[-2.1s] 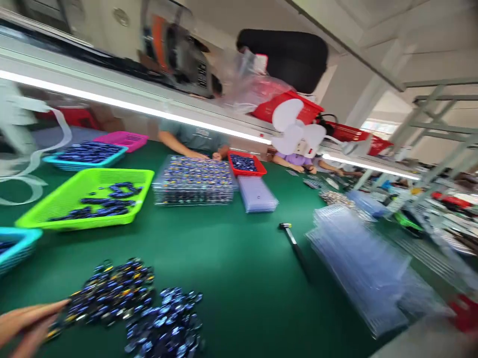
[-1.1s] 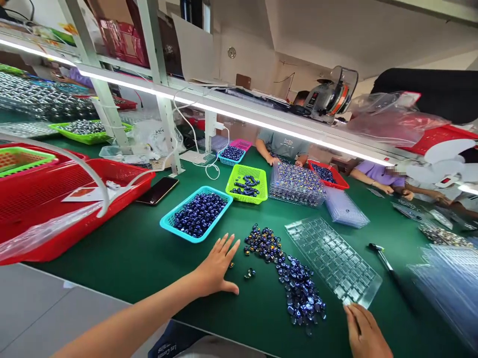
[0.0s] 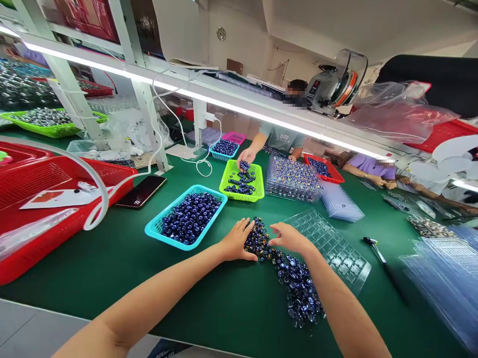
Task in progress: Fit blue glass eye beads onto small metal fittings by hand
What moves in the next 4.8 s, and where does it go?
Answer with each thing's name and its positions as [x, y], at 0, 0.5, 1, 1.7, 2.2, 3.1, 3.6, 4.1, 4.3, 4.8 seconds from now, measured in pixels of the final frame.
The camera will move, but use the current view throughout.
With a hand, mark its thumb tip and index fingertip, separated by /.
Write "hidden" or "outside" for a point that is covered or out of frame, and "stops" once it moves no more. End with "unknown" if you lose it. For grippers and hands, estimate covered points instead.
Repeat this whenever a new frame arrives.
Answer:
bunch of beads with gold metal fittings: [258, 240] [259, 239] [259, 235] [257, 235] [259, 232] [253, 216] [314, 218] [328, 242] [328, 241] [334, 247]
left hand: [257, 263]/[255, 222] [259, 258]/[253, 219] [259, 258]/[256, 217] [254, 261]/[253, 219] [261, 249]/[260, 216] [249, 209]/[253, 207] [312, 211]/[312, 208] [320, 218]/[317, 215] [316, 230]/[319, 225] [318, 238]/[318, 234]
right hand: [269, 246]/[267, 230] [271, 240]/[270, 230] [265, 246]/[267, 222] [270, 240]/[269, 233] [257, 258]/[261, 217] [253, 210]/[251, 209] [313, 213]/[312, 207] [342, 225]/[340, 222] [341, 221]/[341, 220] [339, 251]/[338, 248]

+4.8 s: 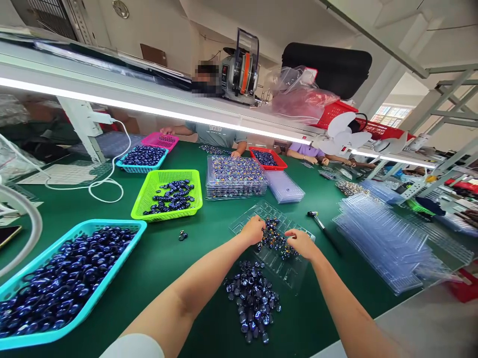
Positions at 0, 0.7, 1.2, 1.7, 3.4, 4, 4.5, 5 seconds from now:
clear plastic compartment tray: [275, 243] [275, 243] [275, 243] [275, 243] [275, 243] [275, 243] [274, 244] [234, 222]
bunch of beads with gold metal fittings: [275, 239] [276, 238] [265, 240] [254, 240] [254, 240] [254, 240] [267, 243] [223, 222]
few loose beads with metal fittings: [183, 236] [183, 236] [183, 236] [173, 241] hidden hidden hidden hidden
left hand: [266, 230]/[267, 226] [240, 223]/[244, 221] [174, 246]/[179, 233] [166, 247]/[173, 231] [228, 235]/[230, 224] [239, 234]/[240, 230] [240, 225]/[240, 225] [173, 215]/[176, 203]
right hand: [285, 237]/[284, 234] [274, 222]/[276, 218] [266, 217]/[265, 216] [173, 247]/[177, 238] unknown

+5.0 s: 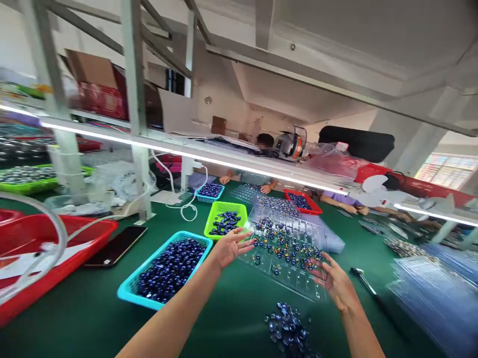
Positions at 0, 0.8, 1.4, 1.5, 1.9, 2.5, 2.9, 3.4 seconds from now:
clear plastic compartment tray: [285, 254] [229, 213] [249, 198] [248, 196] [253, 195] stops
bunch of beads with gold metal fittings: [287, 248] [229, 211] [249, 196] [248, 195] [250, 194] stops
large bunch of blue glass beads: [289, 331] [289, 331] [289, 331] [289, 331] [289, 331] [289, 331] [298, 347] [294, 325]
left hand: [246, 238]/[245, 230] [196, 214]/[193, 207] unknown
right hand: [319, 265]/[322, 254] [263, 210]/[262, 211] [276, 193]/[275, 194] [276, 192]/[275, 192] [277, 196]/[275, 195] outside/[328, 336] outside/[307, 329] outside/[296, 298]

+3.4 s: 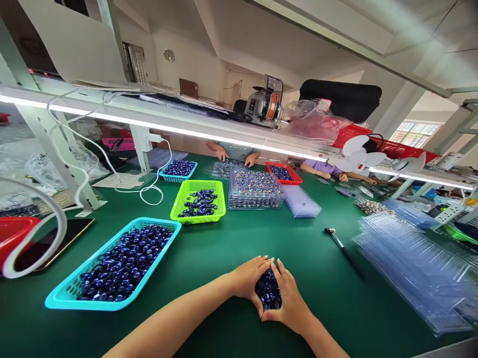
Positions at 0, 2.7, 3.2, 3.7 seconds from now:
large bunch of blue glass beads: [269, 289] hidden [269, 261] [275, 259]

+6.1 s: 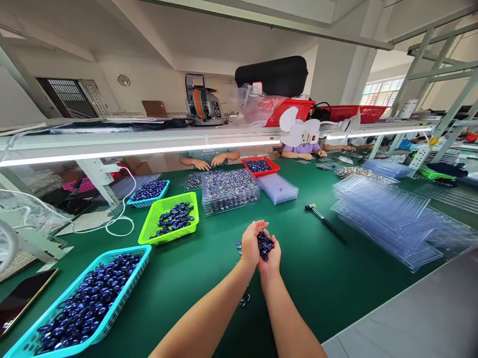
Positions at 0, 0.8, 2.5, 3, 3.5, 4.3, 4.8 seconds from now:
small handful of blue glass beads: [244, 298] [244, 298] [244, 298] [244, 298] [244, 298] [259, 291] [247, 277]

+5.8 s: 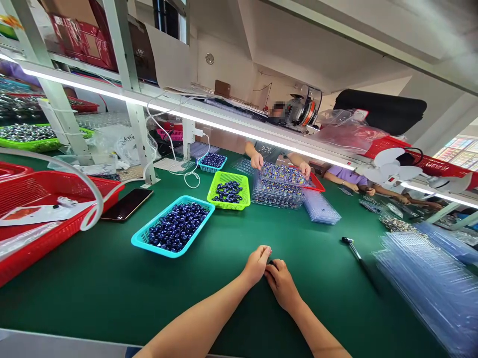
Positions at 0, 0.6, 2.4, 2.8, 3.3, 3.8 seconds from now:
small handful of blue glass beads: [268, 265] [268, 267] [256, 251] [256, 246] [254, 246] [254, 250]
left hand: [270, 248]/[273, 251] [273, 250]/[276, 254] [258, 239]/[257, 244] stops
right hand: [267, 271]/[262, 268] [267, 268]/[269, 275] [254, 245]/[250, 252] [249, 238]/[252, 250] [249, 236]/[250, 240] [262, 242]/[256, 236]

